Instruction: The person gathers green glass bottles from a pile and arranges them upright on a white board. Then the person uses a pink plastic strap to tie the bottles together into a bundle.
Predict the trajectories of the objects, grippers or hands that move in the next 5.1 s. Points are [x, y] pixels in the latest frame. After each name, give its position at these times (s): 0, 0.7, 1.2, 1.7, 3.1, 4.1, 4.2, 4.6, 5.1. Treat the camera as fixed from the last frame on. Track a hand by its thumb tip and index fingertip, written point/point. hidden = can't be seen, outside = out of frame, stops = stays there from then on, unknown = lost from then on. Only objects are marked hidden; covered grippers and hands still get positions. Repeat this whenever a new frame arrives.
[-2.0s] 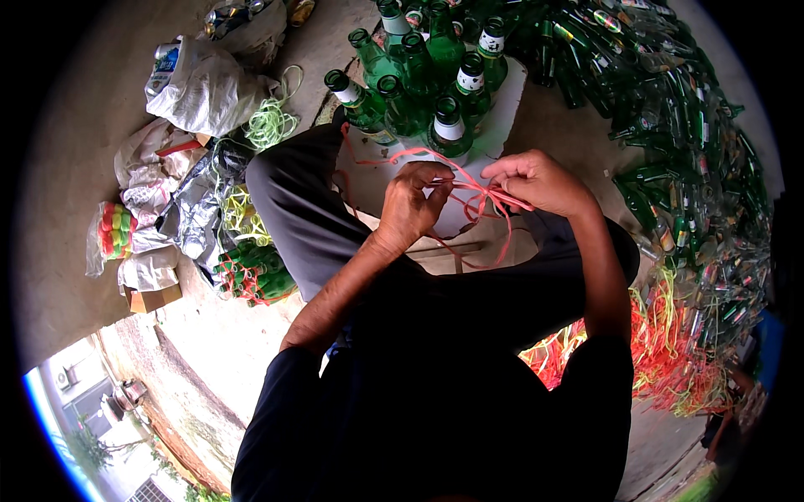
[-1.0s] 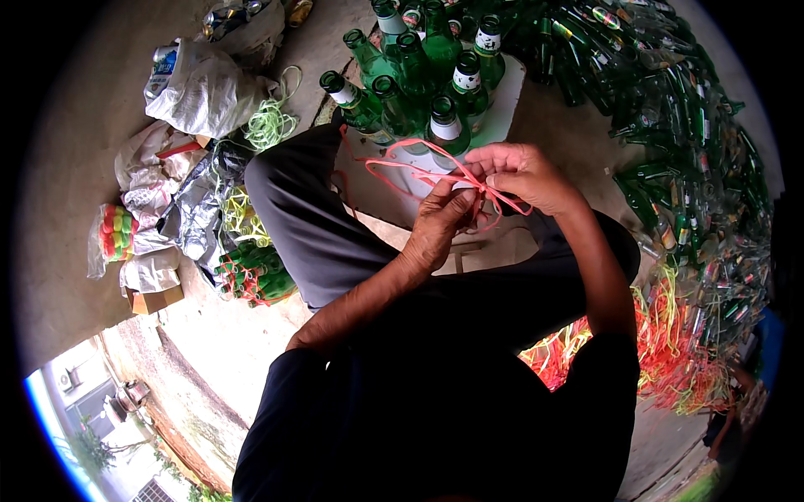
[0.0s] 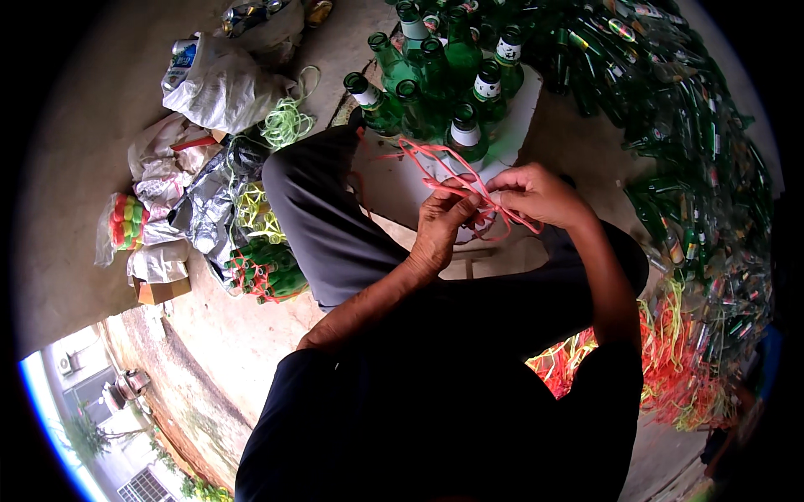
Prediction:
pink plastic strap: [475, 191] [480, 192] [481, 196] [481, 199] [483, 213] [472, 194] [472, 193] [478, 195] [483, 201]
left hand: [474, 198]/[477, 191] [402, 196]/[402, 177] [438, 200]/[441, 190] [450, 206]/[450, 170] [444, 213]/[440, 210] [360, 175]/[357, 172] [387, 190]/[385, 174] [462, 218]/[467, 197] [469, 214]/[471, 205]
right hand: [496, 198]/[486, 194] [501, 192]/[493, 184] [498, 194]/[494, 195] [495, 197]/[493, 202] [488, 217]/[493, 221] [495, 201]/[500, 211] stops

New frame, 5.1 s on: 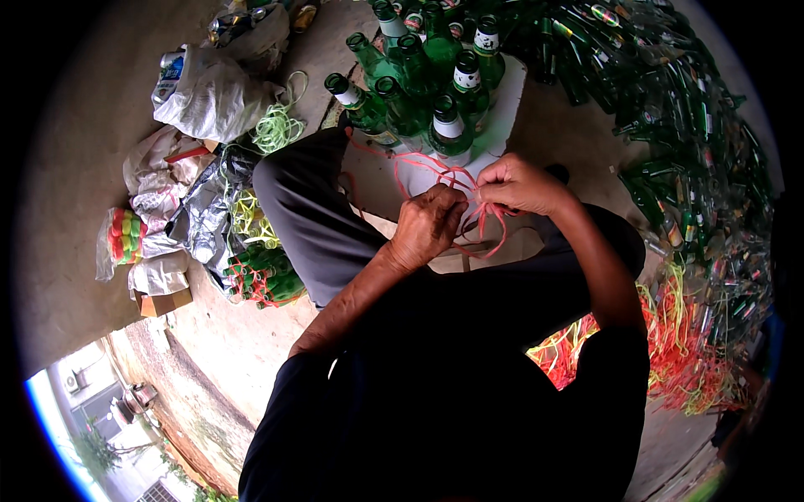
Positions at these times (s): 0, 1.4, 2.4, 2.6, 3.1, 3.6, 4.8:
pink plastic strap: [472, 193] [496, 179] [506, 183] [522, 187] [474, 185] [466, 193] [509, 155]
left hand: [459, 207]/[460, 198] [512, 217]/[517, 194] [451, 207]/[454, 184] [436, 200]/[437, 176] [420, 190]/[424, 163] [424, 197]/[426, 189] [422, 198]/[422, 193]
right hand: [481, 197]/[487, 207] [504, 166]/[506, 178] [563, 137]/[556, 140] [603, 124]/[601, 121] [574, 129]/[578, 125] [504, 206]/[513, 190] [590, 136]/[593, 138]

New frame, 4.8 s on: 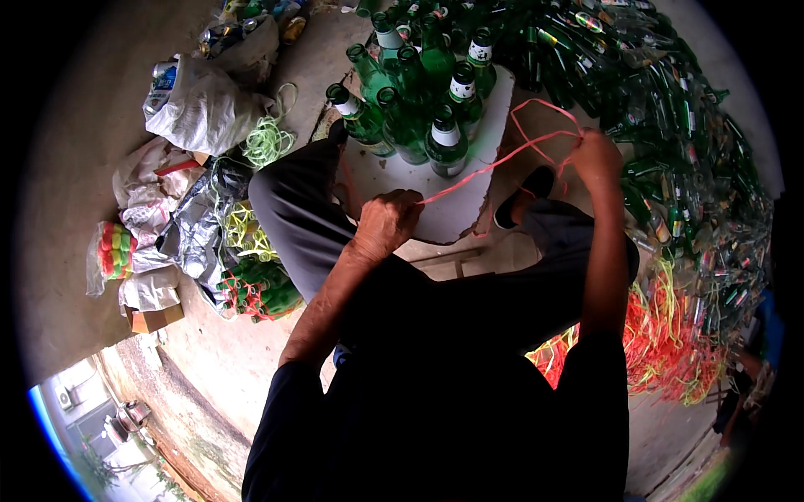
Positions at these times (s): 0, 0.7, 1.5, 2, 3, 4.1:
pink plastic strap: [500, 162] [466, 194] [425, 87] [469, 22] [490, 145] [458, 180]
left hand: [418, 206]/[417, 201] [443, 205]/[443, 198] [294, 104]/[297, 104] [341, 18]/[339, 24] [357, 130]/[359, 133] [370, 159]/[375, 167]
right hand: [578, 140]/[580, 142] [487, 185]/[474, 171] [558, 111]/[548, 115] [607, 77]/[597, 74] [488, 171]/[488, 183] [425, 198]/[421, 205]

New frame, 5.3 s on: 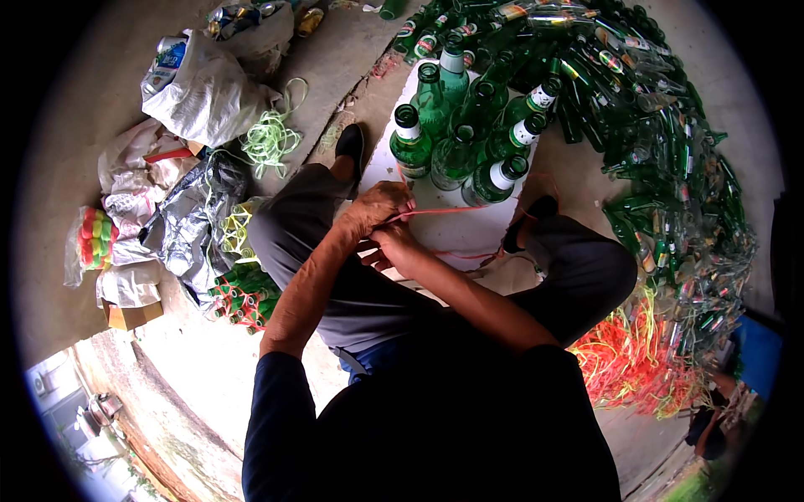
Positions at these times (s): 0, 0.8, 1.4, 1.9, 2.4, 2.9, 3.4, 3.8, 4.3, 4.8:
pink plastic strap: [440, 211] [444, 205] [429, 207] [426, 206] [431, 206] [433, 207] [427, 201] [420, 192] [416, 185] [416, 187]
left hand: [409, 210]/[408, 207] [402, 220]/[407, 208] [392, 214]/[395, 210] [391, 222]/[391, 214] [395, 215]/[400, 210] [404, 219]/[405, 212] [402, 199]/[407, 198] [402, 176]/[403, 184] [408, 172]/[408, 176] [409, 174]/[406, 177]
right hand: [364, 230]/[358, 233] [444, 228]/[446, 229] [450, 211]/[454, 215] [450, 210]/[454, 214] [457, 208]/[460, 209] [404, 218]/[401, 214] [399, 208]/[398, 209] [406, 203]/[406, 208] [405, 206]/[408, 214] [397, 216]/[396, 224]

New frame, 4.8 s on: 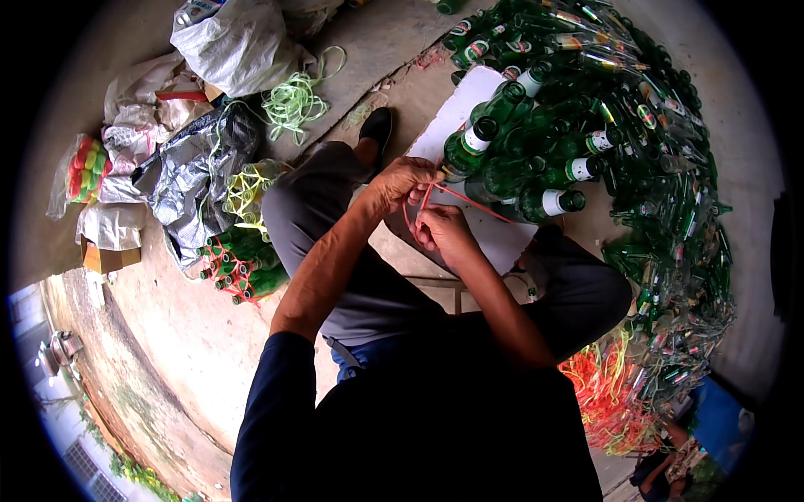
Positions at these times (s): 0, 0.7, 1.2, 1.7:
pink plastic strap: [446, 191] [447, 187] [446, 188] [450, 212]
right hand: [420, 216]/[418, 224] [426, 227]/[425, 241] [425, 235]/[426, 249] [470, 185]/[459, 188]

